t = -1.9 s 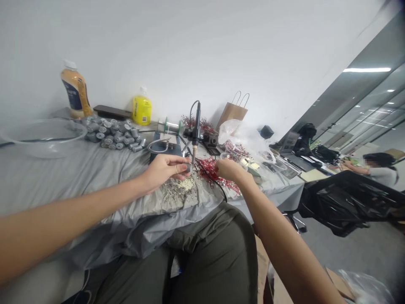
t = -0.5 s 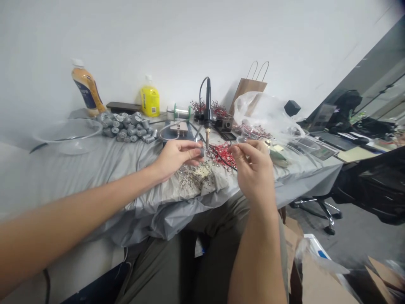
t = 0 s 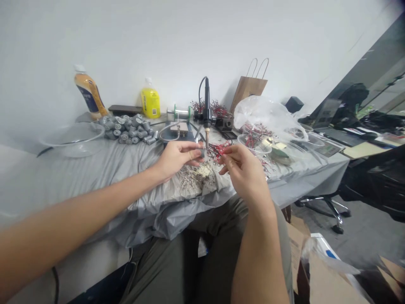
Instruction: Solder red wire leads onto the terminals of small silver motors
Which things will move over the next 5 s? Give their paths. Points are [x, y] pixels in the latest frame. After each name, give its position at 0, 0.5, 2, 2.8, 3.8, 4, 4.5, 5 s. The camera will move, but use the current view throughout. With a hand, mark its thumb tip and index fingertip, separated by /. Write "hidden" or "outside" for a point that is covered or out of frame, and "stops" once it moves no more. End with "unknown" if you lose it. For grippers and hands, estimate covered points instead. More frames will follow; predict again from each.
right hand: [225, 157]/[220, 153] [225, 155]/[219, 156] [223, 157]/[218, 158] stops

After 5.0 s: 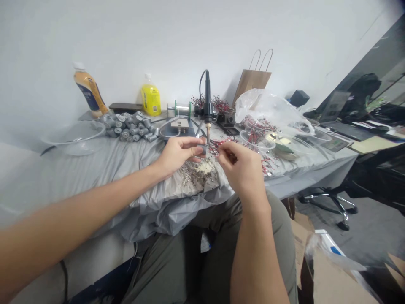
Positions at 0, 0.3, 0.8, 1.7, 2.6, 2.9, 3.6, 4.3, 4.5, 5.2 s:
small silver motor: [204, 149] [204, 149] [205, 149] [205, 151] [203, 152] [200, 159] [146, 165] [148, 172] stops
red wire lead: [213, 148] [214, 147] [214, 147] [214, 149] [213, 152] [210, 162] [163, 167] [163, 175] stops
adhesive bandage: hidden hidden hidden hidden hidden hidden hidden [227, 258] [232, 269] [231, 272]
left hand: [209, 148]/[205, 142] [209, 148]/[204, 143] [209, 149]/[205, 144] [207, 151]/[205, 146] [206, 151]/[204, 147] [205, 159]/[203, 154] [156, 168]/[158, 163] [190, 273]/[239, 265] [197, 283]/[256, 275] [213, 289]/[233, 285]
right hand: [223, 155]/[218, 157] [223, 154]/[218, 156] [222, 153]/[218, 156] [222, 155]/[218, 158] [219, 156]/[216, 159] [218, 166]/[213, 169] [215, 190]/[209, 187] [229, 274]/[224, 259] [239, 263]/[235, 273] [245, 283]/[232, 272]

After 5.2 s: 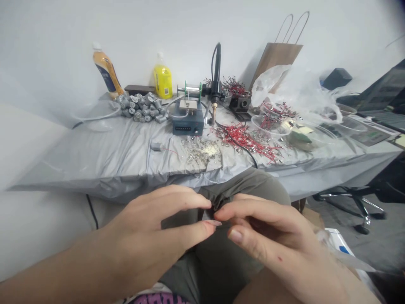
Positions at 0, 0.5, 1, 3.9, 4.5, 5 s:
left hand: [195, 230]/[215, 233] [193, 238]/[214, 241] [192, 239]/[212, 240] unknown
right hand: [223, 230]/[214, 222] [211, 237]/[206, 227] [211, 229]/[208, 235] [180, 260]/[182, 242] [184, 249]/[181, 246] [176, 260]/[181, 259]

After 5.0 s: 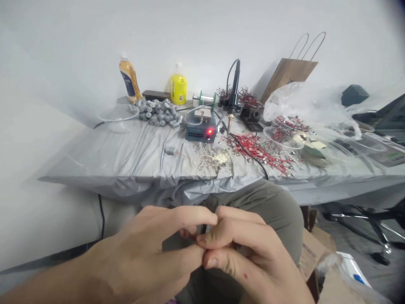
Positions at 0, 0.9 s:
right hand: [201, 264]/[202, 264] [211, 233]/[205, 239]

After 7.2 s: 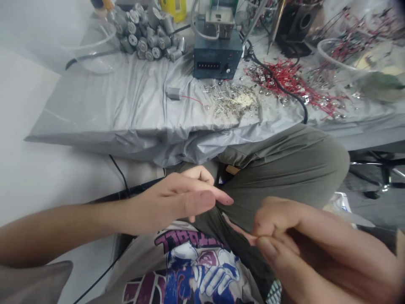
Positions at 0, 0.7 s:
left hand: [223, 199]/[235, 204] [236, 239]/[237, 226]

